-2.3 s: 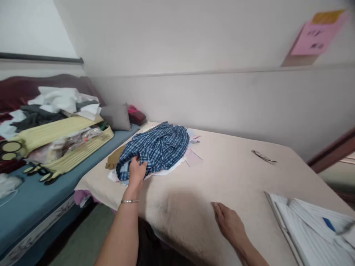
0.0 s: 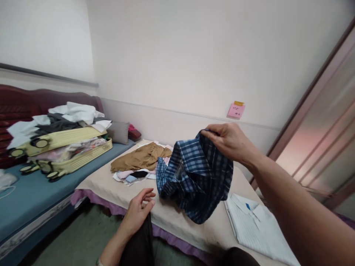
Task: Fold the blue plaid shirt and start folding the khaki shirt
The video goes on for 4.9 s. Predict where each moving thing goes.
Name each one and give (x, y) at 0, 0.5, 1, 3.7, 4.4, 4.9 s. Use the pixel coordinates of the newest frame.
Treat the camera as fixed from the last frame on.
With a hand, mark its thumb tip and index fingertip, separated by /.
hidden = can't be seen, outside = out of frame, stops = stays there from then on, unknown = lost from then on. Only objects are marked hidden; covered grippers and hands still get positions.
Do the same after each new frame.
blue plaid shirt: (195, 177) (206, 188) (212, 189) (201, 200) (205, 142) (191, 172)
left hand: (155, 199)/(155, 189) (183, 187)/(177, 160) (185, 190)/(181, 180) (168, 160)/(164, 164) (175, 132)/(175, 134) (164, 180)/(168, 183)
right hand: (202, 132)/(207, 141) (219, 115)/(226, 128) (228, 120)/(228, 129) (234, 157)/(243, 165) (237, 144)/(238, 150) (219, 197)/(217, 201)

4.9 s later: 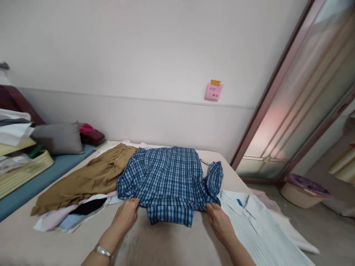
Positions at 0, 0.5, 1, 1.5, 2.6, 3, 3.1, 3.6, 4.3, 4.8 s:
blue plaid shirt: (169, 180) (171, 183) (173, 191) (174, 194) (170, 194) (170, 196) (171, 194) (164, 193) (173, 188) (166, 193)
left hand: (132, 205)/(139, 206) (133, 212)/(135, 217) (132, 227)/(133, 229) (135, 196)/(128, 196) (133, 181)/(136, 182) unknown
right hand: (208, 208)/(206, 213) (212, 219)/(209, 223) (223, 237)/(220, 241) (218, 247)/(219, 242) (192, 216)/(197, 221) (187, 221)/(191, 225) (187, 224)/(191, 225) (150, 152)/(153, 156) (144, 151)/(147, 153) (148, 149)/(150, 150)

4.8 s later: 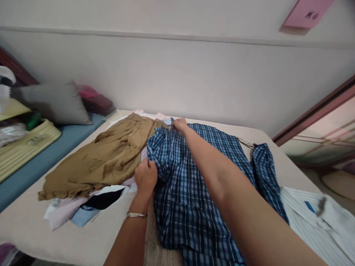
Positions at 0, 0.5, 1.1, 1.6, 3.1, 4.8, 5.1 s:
blue plaid shirt: (200, 185) (217, 183) (221, 190) (223, 196) (228, 198) (222, 192) (221, 191)
left hand: (149, 162)/(152, 167) (220, 205)/(215, 199) (187, 226)/(185, 213) (177, 235)/(179, 219) (187, 247)/(188, 226) (197, 242)/(200, 237) (206, 245)/(201, 235)
right hand: (169, 122)/(171, 123) (197, 130)/(198, 131) (183, 162)/(184, 162) unknown

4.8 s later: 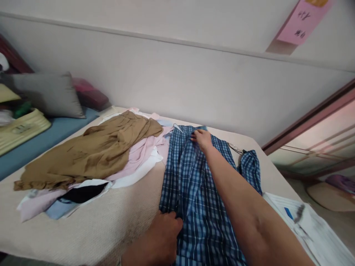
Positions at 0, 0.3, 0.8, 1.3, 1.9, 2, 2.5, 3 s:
left hand: (174, 240)/(179, 235) (182, 243)/(179, 234) (156, 227)/(155, 226) (179, 200)/(171, 204) (166, 190)/(160, 193) (170, 196)/(162, 195) (163, 218)/(161, 205) (155, 216)/(157, 212)
right hand: (196, 131)/(193, 131) (189, 146)/(187, 144) (171, 175)/(176, 162) (198, 208)/(193, 195) (199, 207)/(191, 195) (198, 207)/(191, 195) (197, 207)/(192, 200) outside

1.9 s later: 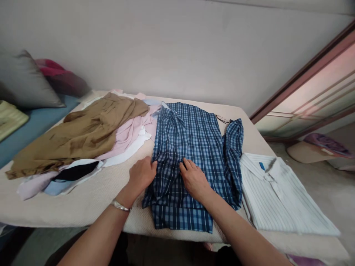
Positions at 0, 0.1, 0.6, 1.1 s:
left hand: (155, 162)/(150, 166) (158, 167)/(152, 167) (154, 183)/(152, 175) (146, 183)/(149, 180)
right hand: (185, 172)/(179, 163) (184, 172)/(179, 164) (183, 172)/(179, 167) (160, 222)/(160, 223)

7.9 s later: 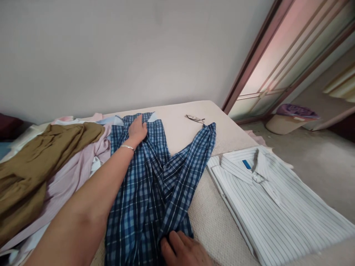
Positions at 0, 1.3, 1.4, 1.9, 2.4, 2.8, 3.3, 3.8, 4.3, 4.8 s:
blue plaid shirt: (149, 186) (150, 192) (148, 192) (148, 193) (148, 195) (148, 195) (148, 195) (147, 196) (147, 197) (143, 177)
left hand: (147, 126)/(145, 117) (145, 146)/(142, 145) (139, 146)/(138, 144) (146, 153)/(155, 150) (136, 147)/(131, 145) (144, 167)/(144, 168) (127, 167)/(130, 158) (141, 166)/(153, 163) (145, 162)/(155, 158) (204, 137)/(200, 135)
right hand: (168, 242)/(166, 248) (190, 226)/(189, 229) (189, 227)/(188, 229) (186, 247)/(180, 246) (184, 248)/(178, 248) (185, 246)/(178, 246) (182, 254)/(176, 254) (183, 257)/(177, 261) (181, 262)/(175, 262) (169, 242)/(164, 240)

